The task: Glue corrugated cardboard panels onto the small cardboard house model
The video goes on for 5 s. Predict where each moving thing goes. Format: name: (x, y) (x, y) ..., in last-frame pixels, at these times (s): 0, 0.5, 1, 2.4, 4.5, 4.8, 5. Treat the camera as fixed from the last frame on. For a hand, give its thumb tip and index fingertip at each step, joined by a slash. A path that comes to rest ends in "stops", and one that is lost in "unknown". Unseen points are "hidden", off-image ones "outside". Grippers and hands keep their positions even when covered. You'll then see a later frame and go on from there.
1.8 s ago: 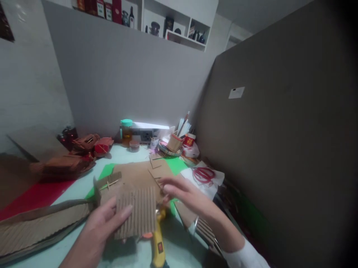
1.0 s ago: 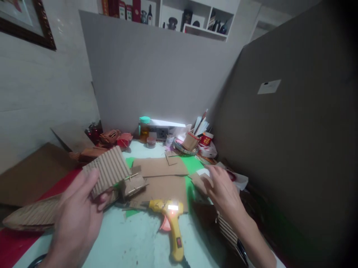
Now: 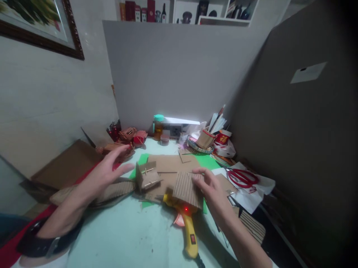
square corrugated cardboard panel: (188, 190) (184, 191) (188, 184) (187, 189) (191, 204) (179, 189) (176, 186)
small cardboard house model: (148, 177) (150, 177) (147, 172) (163, 210) (162, 218) (158, 207) (156, 207)
left hand: (135, 162)/(131, 147) (151, 185)/(144, 150) (135, 162)/(143, 156) (161, 190)/(165, 190) (161, 194)/(166, 199) unknown
right hand: (192, 174)/(193, 174) (189, 175)/(189, 175) (196, 171)/(195, 171) (192, 180)/(189, 172) (190, 202)/(175, 184) (171, 231)/(166, 187) (174, 215)/(163, 192)

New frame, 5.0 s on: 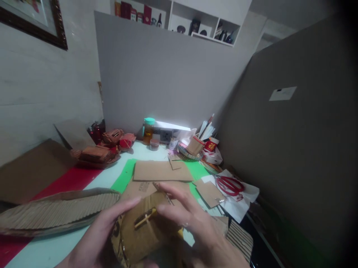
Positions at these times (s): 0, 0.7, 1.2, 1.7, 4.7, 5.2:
square corrugated cardboard panel: (169, 200) (161, 190) (166, 179) (191, 170) (146, 195) (158, 236)
small cardboard house model: (145, 229) (178, 193) (167, 213) (160, 209) (153, 221) (153, 212)
left hand: (143, 198)/(148, 203) (138, 190)/(157, 191) (165, 213)/(154, 189) (152, 201)/(145, 184) unknown
right hand: (166, 236)/(156, 210) (178, 203)/(185, 176) (176, 204)/(181, 177) (190, 200)/(188, 180) (159, 223)/(165, 193) (163, 211)/(161, 188)

